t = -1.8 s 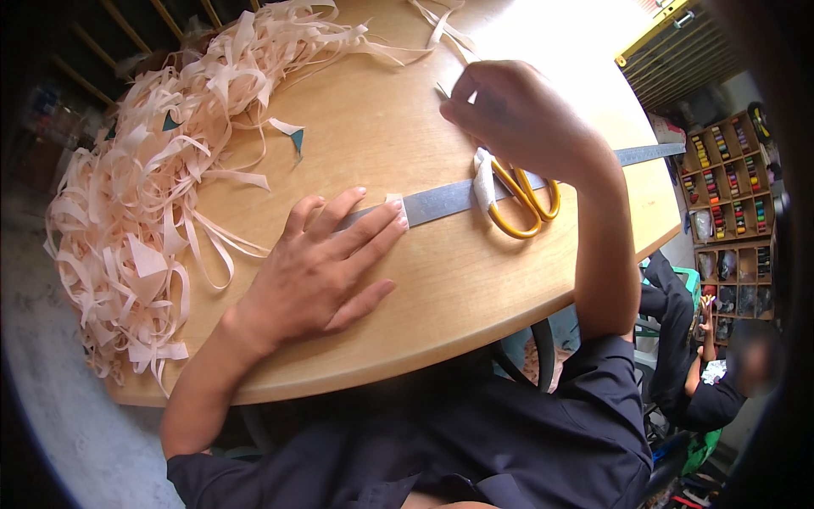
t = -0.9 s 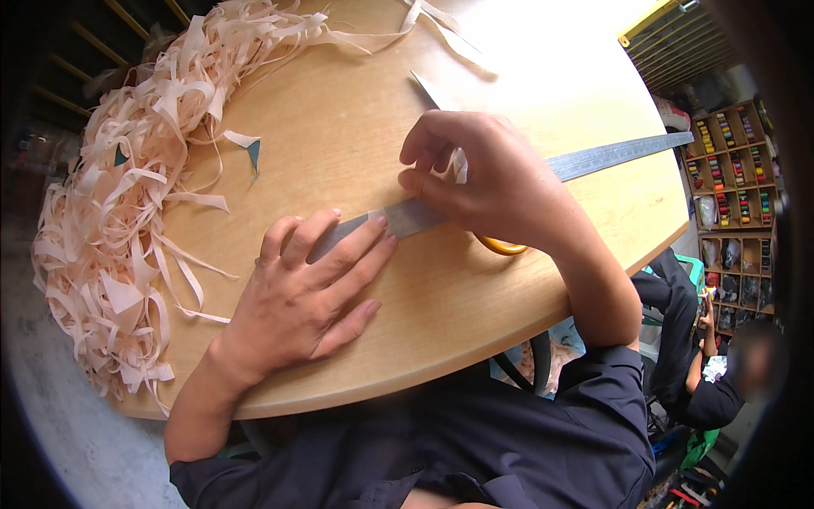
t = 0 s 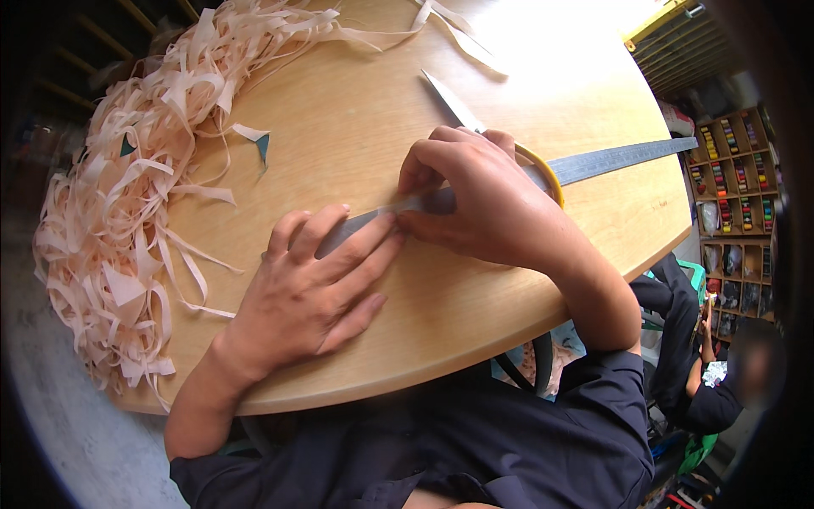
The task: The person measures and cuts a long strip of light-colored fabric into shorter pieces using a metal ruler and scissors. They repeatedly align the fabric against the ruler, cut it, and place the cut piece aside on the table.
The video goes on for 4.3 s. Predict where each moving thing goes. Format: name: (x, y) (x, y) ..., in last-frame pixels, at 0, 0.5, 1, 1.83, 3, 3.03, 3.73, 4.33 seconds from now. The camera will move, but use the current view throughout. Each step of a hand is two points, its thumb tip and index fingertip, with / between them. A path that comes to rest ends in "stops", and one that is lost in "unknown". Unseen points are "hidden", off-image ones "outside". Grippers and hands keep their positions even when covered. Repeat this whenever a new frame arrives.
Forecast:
yellow-handled scissors: (483, 132) (483, 132) (483, 132) (483, 132) (483, 132) (483, 132) (497, 154) (421, 142)
short tapered pale fabric strip: (397, 210) (347, 260) (339, 260) (334, 256) (337, 259) (337, 259) (337, 235) (279, 188)
left hand: (372, 297)/(388, 243) (293, 298)/(282, 278) (267, 290)/(254, 276) (265, 278)/(254, 276) (268, 284)/(260, 281) (269, 283)/(260, 280) (277, 266)/(273, 270) (239, 218)/(251, 225)
right hand: (408, 217)/(418, 188) (416, 216)/(427, 189) (421, 213)/(430, 191) (420, 214)/(429, 189) (422, 222)/(432, 197) (423, 222)/(432, 197) (520, 191)/(541, 174) (443, 217)/(420, 173)

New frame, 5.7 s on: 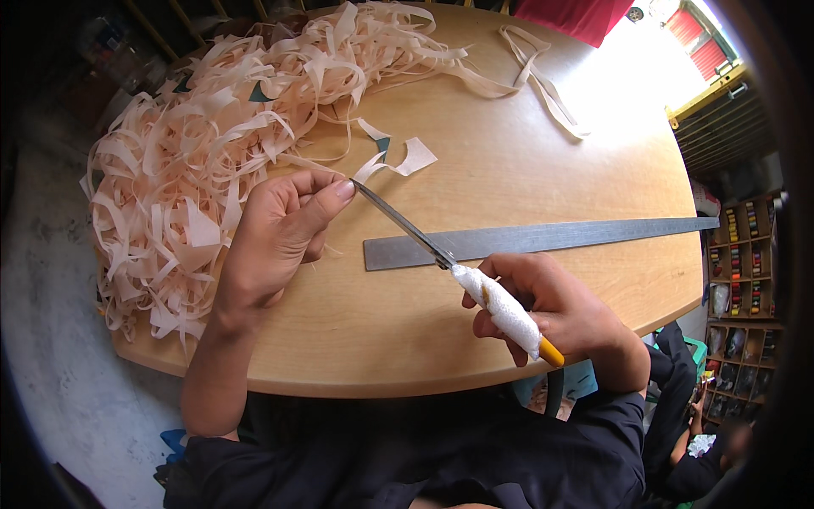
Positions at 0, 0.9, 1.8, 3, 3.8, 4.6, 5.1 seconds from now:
yellow-handled scissors: (468, 277) (546, 161) (551, 166) stops
short tapered pale fabric strip: (379, 165) (368, 181) (410, 235) (372, 227) (396, 238) (414, 220) (445, 253)
left hand: (351, 183)/(352, 194) (334, 176)/(324, 175) (392, 237)/(393, 223) (367, 218)/(364, 234) (389, 237)/(382, 237) (350, 203)/(345, 196) (400, 284)/(431, 253)
right hand: (469, 324)/(469, 311) (556, 188)/(569, 171) (445, 272)/(441, 239) (566, 397)/(572, 404) (414, 243)/(425, 234) (466, 232)/(475, 236) (457, 247)/(472, 256)

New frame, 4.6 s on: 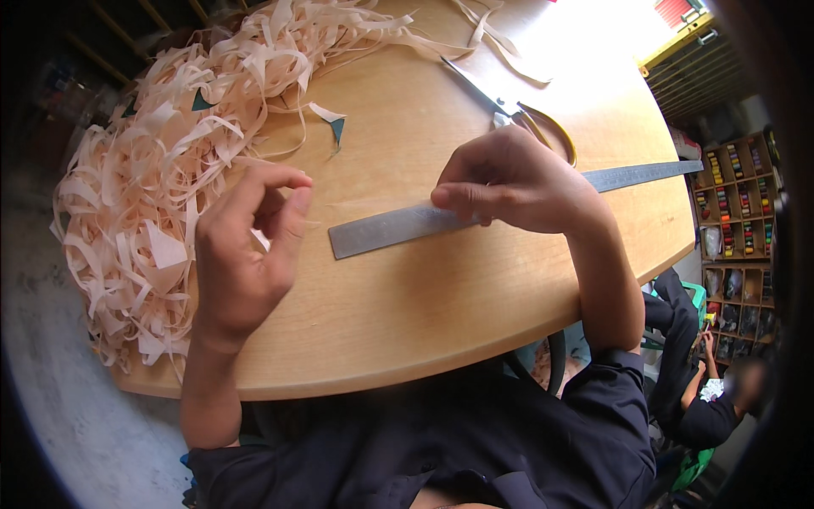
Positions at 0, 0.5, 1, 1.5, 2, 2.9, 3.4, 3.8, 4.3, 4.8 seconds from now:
short tapered pale fabric strip: (375, 199) (416, 227) (401, 235) (445, 230) (449, 223) (407, 238) stops
left hand: (306, 193)/(300, 186) (373, 268)/(400, 231) (315, 231)/(340, 196) (402, 291)/(434, 235) (416, 290)/(438, 230) (336, 263)/(331, 242) (332, 258)/(331, 240) (368, 258)/(372, 244) (340, 253)/(328, 246) (325, 256)/(313, 252)
right hand: (433, 202)/(445, 205) (428, 220)/(446, 227) (443, 212)/(473, 219) (497, 166)/(508, 167) (512, 248)/(483, 224) (502, 254)/(469, 220) (500, 252)/(468, 220) (501, 254)/(468, 220) (500, 256)/(465, 221) (503, 261)/(467, 220)

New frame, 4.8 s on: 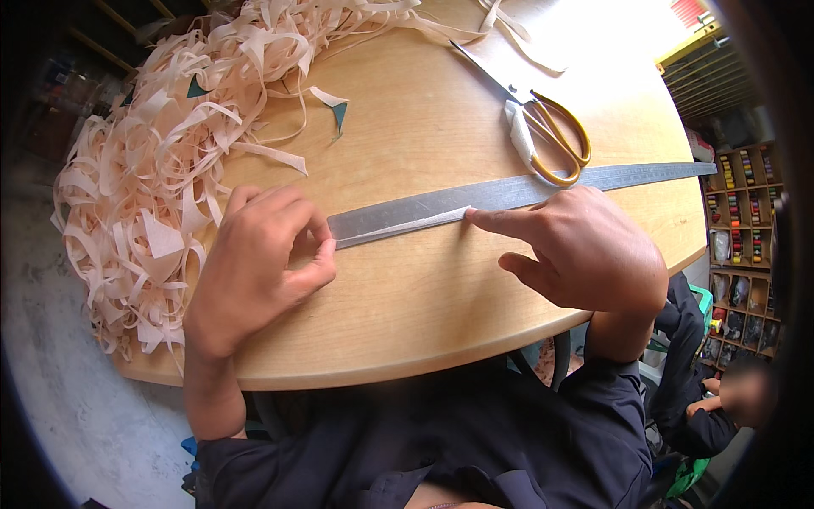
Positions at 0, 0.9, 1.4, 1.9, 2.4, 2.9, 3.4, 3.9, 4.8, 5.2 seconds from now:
short tapered pale fabric strip: (404, 227) (426, 220) (414, 226) (407, 218) (663, 324) hidden hidden hidden hidden hidden
long pale fabric strip: hidden hidden hidden hidden hidden hidden hidden hidden (205, 113) (236, 81)
left hand: (324, 246)/(312, 242) (343, 254)/(371, 229) (325, 237)/(328, 220) (338, 239)/(340, 216) (247, 187)/(256, 172) (266, 166)/(265, 155) (264, 150)/(262, 144) (204, 148)/(195, 116) (198, 137)/(172, 127) (243, 145)/(222, 115)
right hand: (510, 257)/(474, 212) (527, 253)/(499, 209) (493, 216)/(485, 186) (467, 211)/(470, 205) (642, 319)/(638, 322) (559, 359)/(564, 363) (619, 335)/(624, 343) (582, 170)/(595, 171) (278, 26)/(291, 7) (261, 64)/(269, 60)

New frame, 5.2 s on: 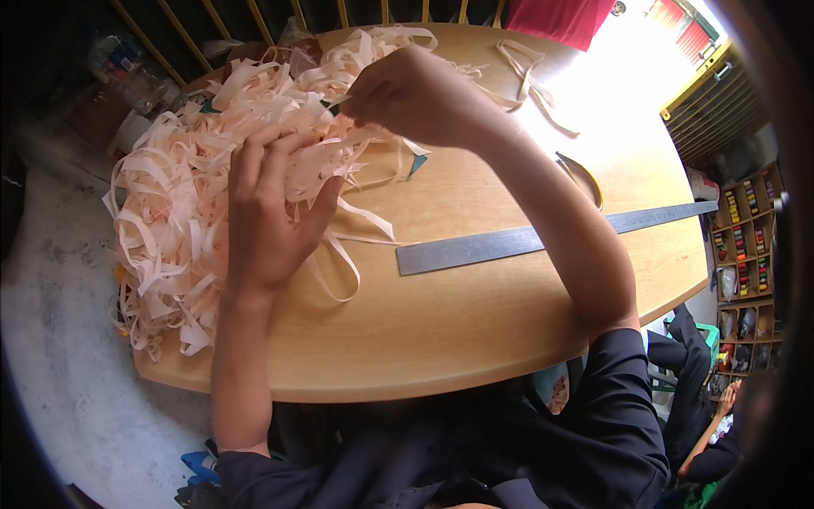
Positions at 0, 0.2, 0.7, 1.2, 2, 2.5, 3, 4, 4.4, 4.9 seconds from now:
long pale fabric strip: (324, 117) (337, 97) (363, 64) (366, 73) (480, 28) (470, 32) (512, 23) (681, 112) (509, 5) outside
pile of pale pink fabric strips: (223, 153) (223, 153) (222, 141) (246, 135) (248, 129) (240, 126) (275, 131) stops
left hand: (327, 175)/(312, 145) (322, 174)/(307, 144) (288, 159)/(278, 143) (225, 146)/(215, 150) (348, 180)/(334, 145) (297, 171)/(274, 152) (539, 58)/(506, 3) (356, 70)/(341, 97) (537, 23)/outside outside
right hand: (347, 107)/(350, 104) (377, 77)/(381, 79) (433, 14)/(423, 28) (476, 20)/(473, 29) (543, 11)/(549, 13) (598, 23)/(590, 33) outside (704, 96)/(704, 102) outside (541, 20)/(537, 31)

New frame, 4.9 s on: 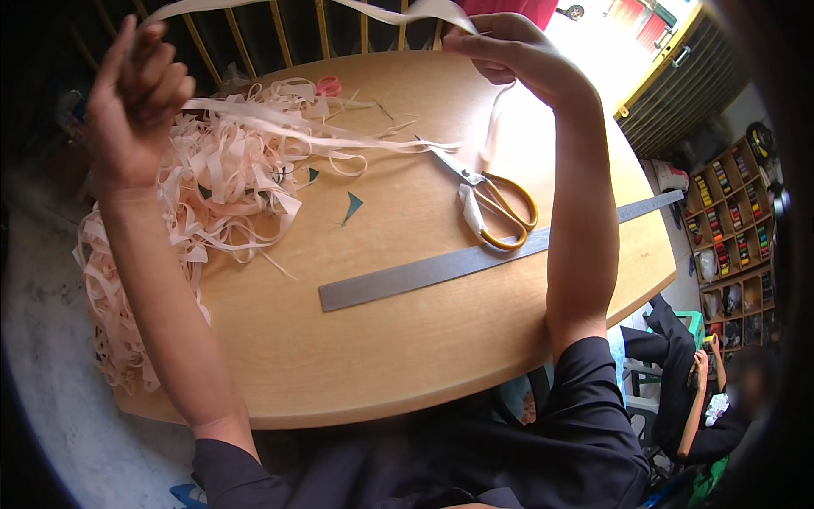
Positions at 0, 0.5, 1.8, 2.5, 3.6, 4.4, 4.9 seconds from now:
long pale fabric strip: (337, 4) (303, 13) (370, 154) (326, 221) (227, 180) (228, 202) (257, 159)
left hand: (127, 25)/(156, 28) (144, 65)/(165, 67) (162, 166)/(163, 142) (298, 231)/(293, 234) (139, 159)/(154, 160) (61, 223)/(72, 241) (46, 292)/(56, 287)
right hand: (447, 37)/(445, 50) (547, 11)/(542, 18) (394, 148)/(395, 151) (430, 206)/(435, 217) (411, 165)/(435, 179) (430, 79)/(418, 88) (568, 83)/(560, 81)

